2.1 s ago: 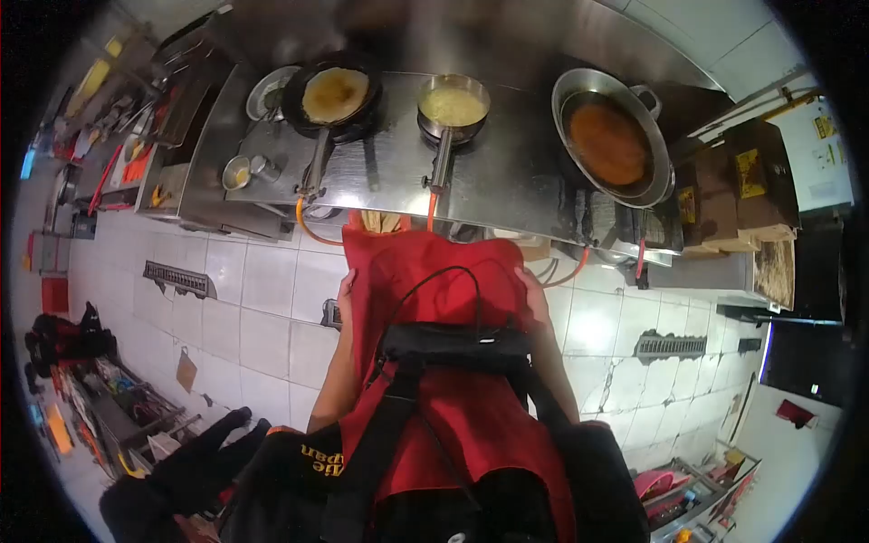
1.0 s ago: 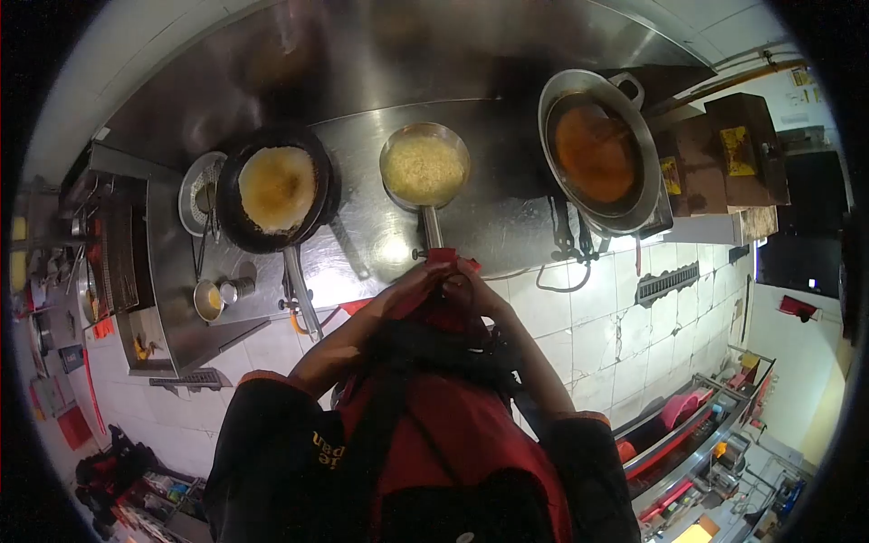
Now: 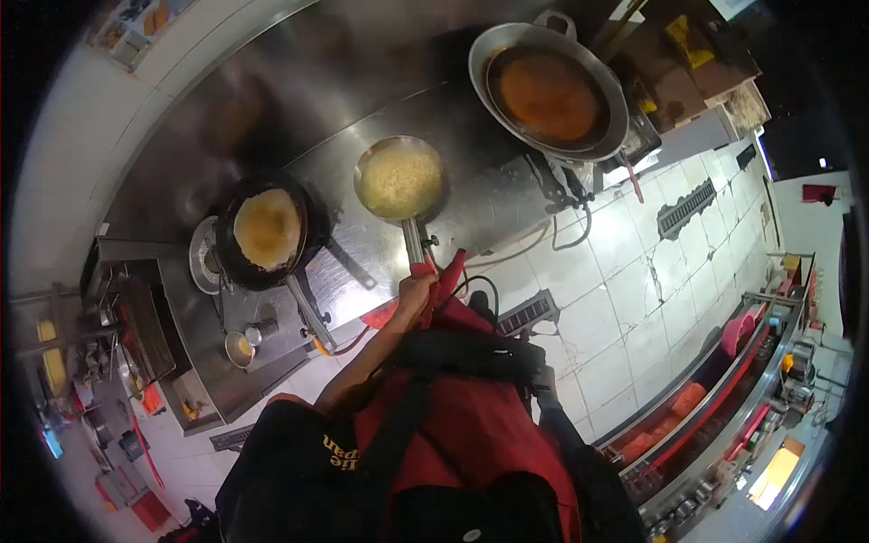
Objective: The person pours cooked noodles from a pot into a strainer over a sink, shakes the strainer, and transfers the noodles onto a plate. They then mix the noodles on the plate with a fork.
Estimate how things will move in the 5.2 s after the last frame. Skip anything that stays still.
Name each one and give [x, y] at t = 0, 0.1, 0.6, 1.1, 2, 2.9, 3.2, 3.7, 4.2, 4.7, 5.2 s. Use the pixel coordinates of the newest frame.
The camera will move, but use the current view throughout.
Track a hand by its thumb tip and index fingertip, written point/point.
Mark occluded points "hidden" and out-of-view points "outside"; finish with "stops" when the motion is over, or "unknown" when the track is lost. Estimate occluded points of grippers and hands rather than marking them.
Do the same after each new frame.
steel saucepan with long handle: [401, 179] [413, 188] [545, 267] [677, 354] [777, 297] [799, 260] [787, 264] [769, 268] [767, 264] stops
cooked yellow noodles: [401, 182] [414, 192] [545, 270] [672, 358] [776, 299] [798, 261] [787, 265] [769, 268] [767, 264] stops
left hand: [436, 273]/[438, 282] [436, 290]/[437, 301] [497, 358]/[493, 358] [616, 395]/[610, 396] [756, 311]/[752, 310] [789, 265]/[788, 265] [776, 265]/[775, 265] [756, 264]/[755, 264] [754, 262]/[752, 261] stops
right hand: [529, 365]/[529, 362] [529, 376]/[525, 374] [529, 418]/[526, 412] [583, 436]/[582, 430] [692, 372]/[689, 373] [770, 304]/[768, 305] [760, 305]/[760, 308] [752, 319]/[752, 322] [750, 305]/[750, 308] [756, 310]/[754, 318] [753, 291]/[752, 294]

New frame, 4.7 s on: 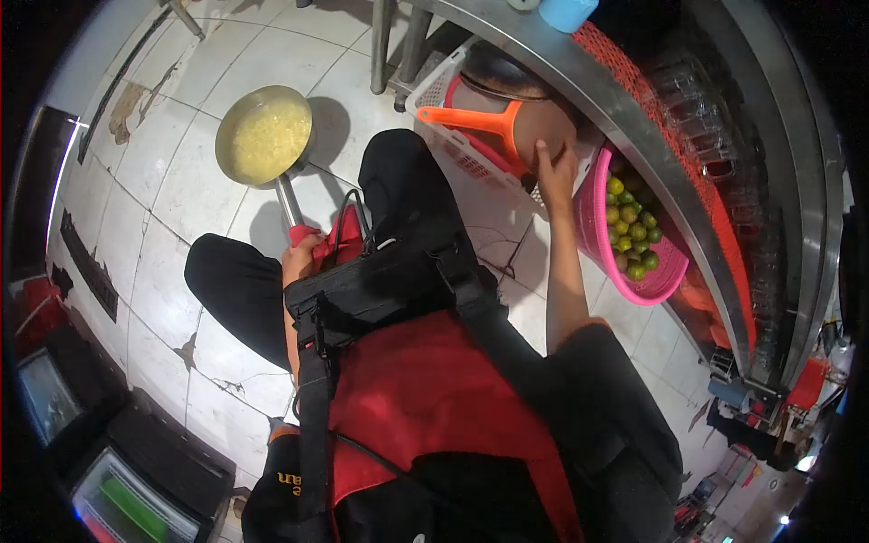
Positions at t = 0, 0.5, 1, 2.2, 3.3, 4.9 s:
steel saucepan with long handle: [265, 136] [264, 146] [261, 152] [249, 155] hidden hidden
cooked yellow noodles: [270, 138] [264, 148] [263, 155] [252, 156] hidden hidden
white plastic basket: [496, 129] [489, 153] [484, 150] [460, 158] stops
orange plastic strainer with handle: [536, 134] [518, 169] [518, 169] [518, 169] [518, 169] [487, 199]
left hand: [317, 237]/[321, 239] [311, 248]/[311, 244] [307, 251]/[310, 250] [292, 264]/[292, 259] unknown
right hand: [539, 150]/[567, 143] [473, 213]/[488, 213] [474, 219]/[485, 217] [556, 128]/[550, 126] [532, 108]/[526, 102] [534, 174]/[524, 166]

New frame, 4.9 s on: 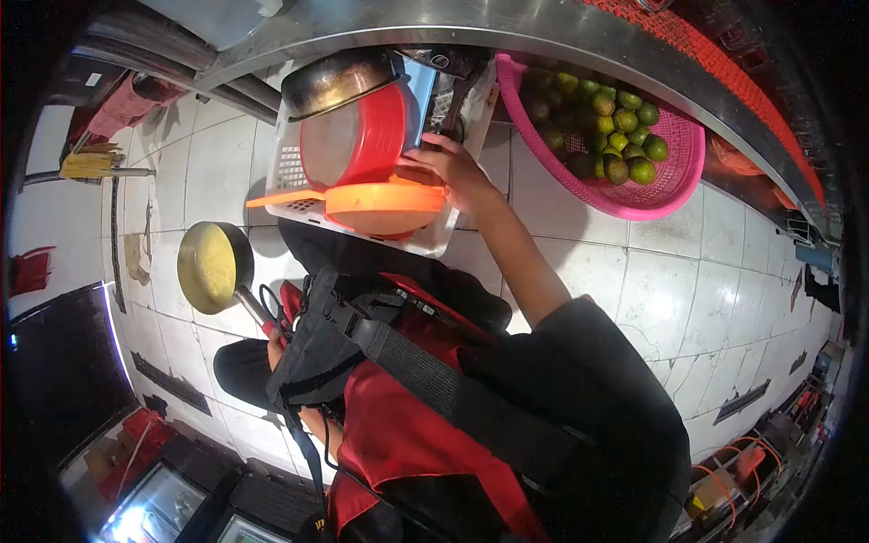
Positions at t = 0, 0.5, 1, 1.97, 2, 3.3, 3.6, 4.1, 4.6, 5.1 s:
round metal mesh strainer: hidden hidden hidden hidden hidden [467, 109] [464, 172] [456, 244] [499, 284] [497, 275]
white plastic basket: [377, 160] [377, 160] [377, 160] [377, 160] [377, 160] [377, 160] [377, 160] [377, 160] [387, 143] [374, 117]
orange plastic strainer with handle: [384, 204] [363, 189] [368, 162] [369, 83] stops
red-rimmed plastic sieve: [353, 136] [354, 129] [335, 140] stops
right hand: [411, 149]/[409, 140] [398, 152]/[395, 148] [418, 111]/[409, 105] [422, 92]/[414, 86] [423, 91]/[415, 88] [541, 92]/[524, 77] [537, 93]/[512, 86] [416, 224]/[412, 208] [436, 251]/[454, 266] [448, 185]/[440, 182]

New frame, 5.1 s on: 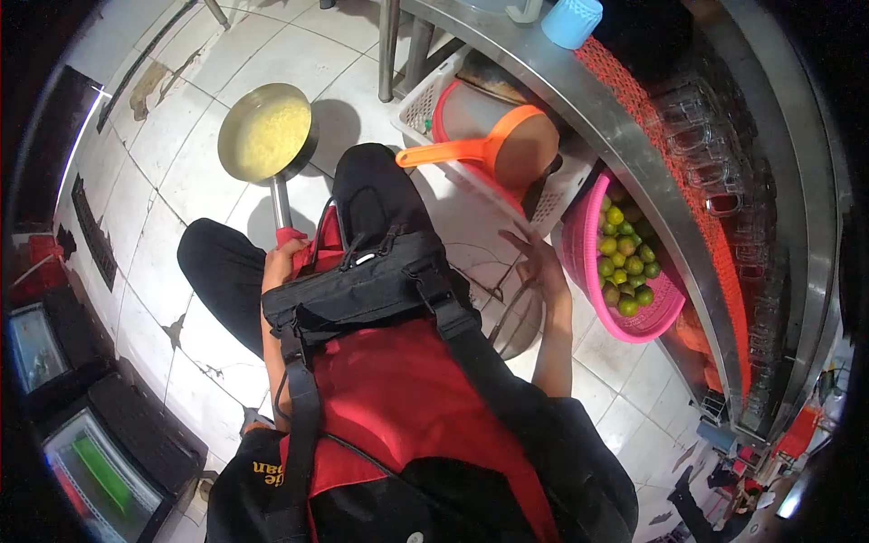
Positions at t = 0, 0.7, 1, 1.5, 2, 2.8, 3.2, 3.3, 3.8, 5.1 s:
steel saucepan with long handle: [267, 133] [273, 133] [268, 128] [271, 113] [159, 120] hidden hidden hidden hidden hidden
cooked yellow noodles: [273, 136] [277, 136] [272, 135] [275, 119] [166, 122] hidden hidden hidden hidden hidden
round metal mesh strainer: [517, 320] [487, 227] [478, 252] [531, 278] [587, 214] hidden hidden hidden hidden hidden
white plastic basket: [492, 147] [516, 126] [505, 125] [505, 125] [505, 125] hidden hidden hidden hidden hidden
left hand: [298, 240]/[308, 242] [302, 244]/[308, 246] [306, 244]/[311, 246] [296, 262]/[302, 262] [197, 397]/[213, 389] unknown
right hand: [529, 236]/[512, 228] [517, 172]/[515, 170] [487, 235]/[490, 235] [524, 311]/[527, 309] [605, 347]/[606, 341] unknown

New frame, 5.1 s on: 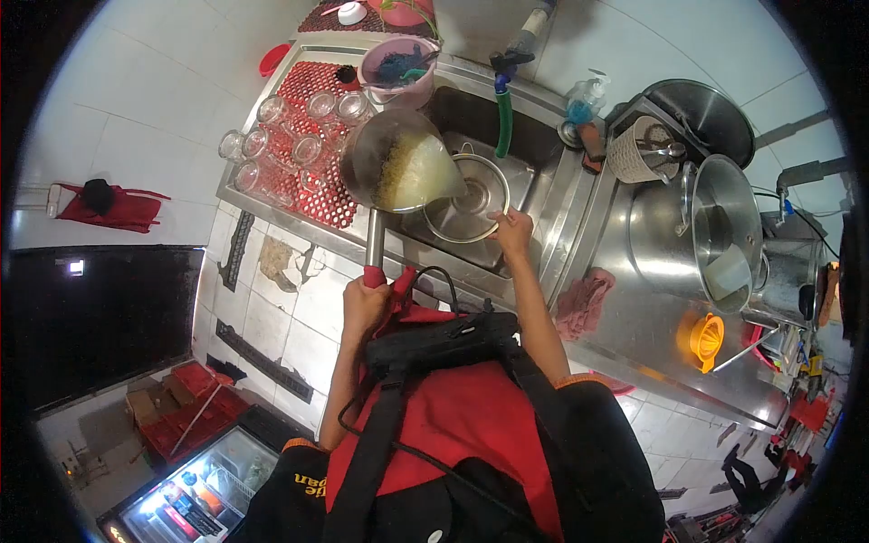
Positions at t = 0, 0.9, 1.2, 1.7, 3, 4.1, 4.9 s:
steel saucepan with long handle: [395, 162] [396, 162] [403, 162] [447, 177] [423, 177] [376, 175] [375, 182]
cooked yellow noodles: [407, 172] [411, 173] [419, 175] [463, 202] [463, 205] [476, 206] [477, 206]
round metal mesh strainer: [467, 198] [470, 197] [463, 198] [466, 208] [465, 210] [478, 211] [480, 210]
left hand: [385, 288]/[383, 293] [381, 284]/[372, 288] [380, 286]/[369, 285] [382, 287]/[371, 283] [374, 299]/[363, 298] [373, 302]/[365, 304] [371, 307]/[363, 309]
right hand: [498, 214]/[494, 213] [499, 214]/[493, 211] [494, 216]/[489, 213] [496, 222]/[491, 216] [502, 231]/[494, 224] [510, 228]/[505, 226] [507, 233]/[505, 230]

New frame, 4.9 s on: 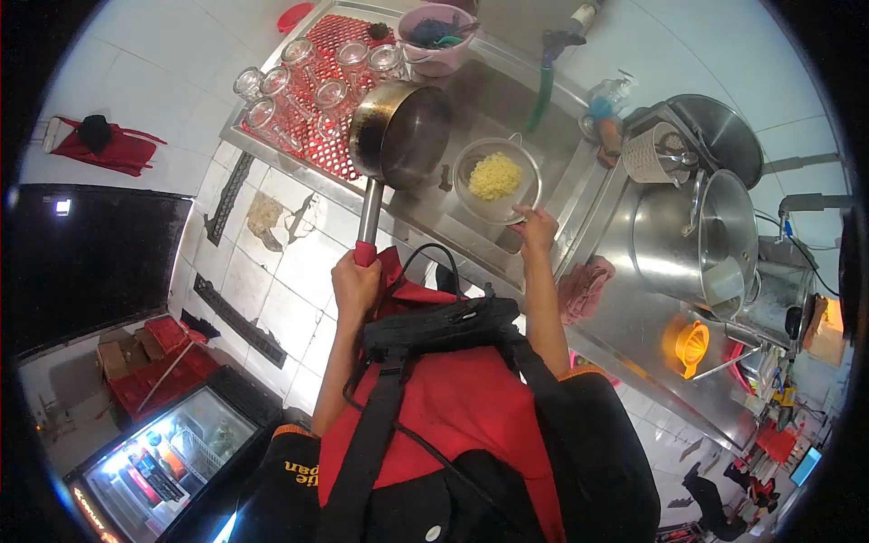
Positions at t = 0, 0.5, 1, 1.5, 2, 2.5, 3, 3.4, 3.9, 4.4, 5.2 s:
steel saucepan with long handle: [401, 133] [406, 143] [442, 161] [427, 152] [411, 162] [440, 240] [499, 436] [549, 495] [595, 536] [639, 533] [719, 507]
cooked yellow noodles: [494, 176] [487, 172] [443, 154] [419, 147] [402, 155] [436, 231] [499, 431] [553, 492] [595, 537] [638, 534] [718, 509]
round metal mesh strainer: [497, 181] [490, 177] [446, 157] [423, 151] [408, 161] [439, 237] [499, 434] [551, 494] [595, 536] [639, 533] [719, 508]
left hand: [376, 261]/[366, 262] [387, 263]/[385, 265] [400, 275]/[406, 276] [396, 279]/[400, 279] [387, 297]/[389, 295] [388, 364]/[391, 359] [407, 470]/[413, 460] [461, 508]/[465, 499] [548, 538]/[547, 533] [620, 528]/[619, 525] [703, 510]/[702, 509]
right hand: [521, 207]/[519, 205] [526, 206]/[520, 203] [486, 170]/[485, 173] [548, 35]/[563, 45] [564, 54]/[568, 74] [557, 262]/[561, 255] [551, 386]/[552, 379] [591, 481]/[593, 476] [600, 542]/[599, 540] outside [633, 517]/[631, 516]

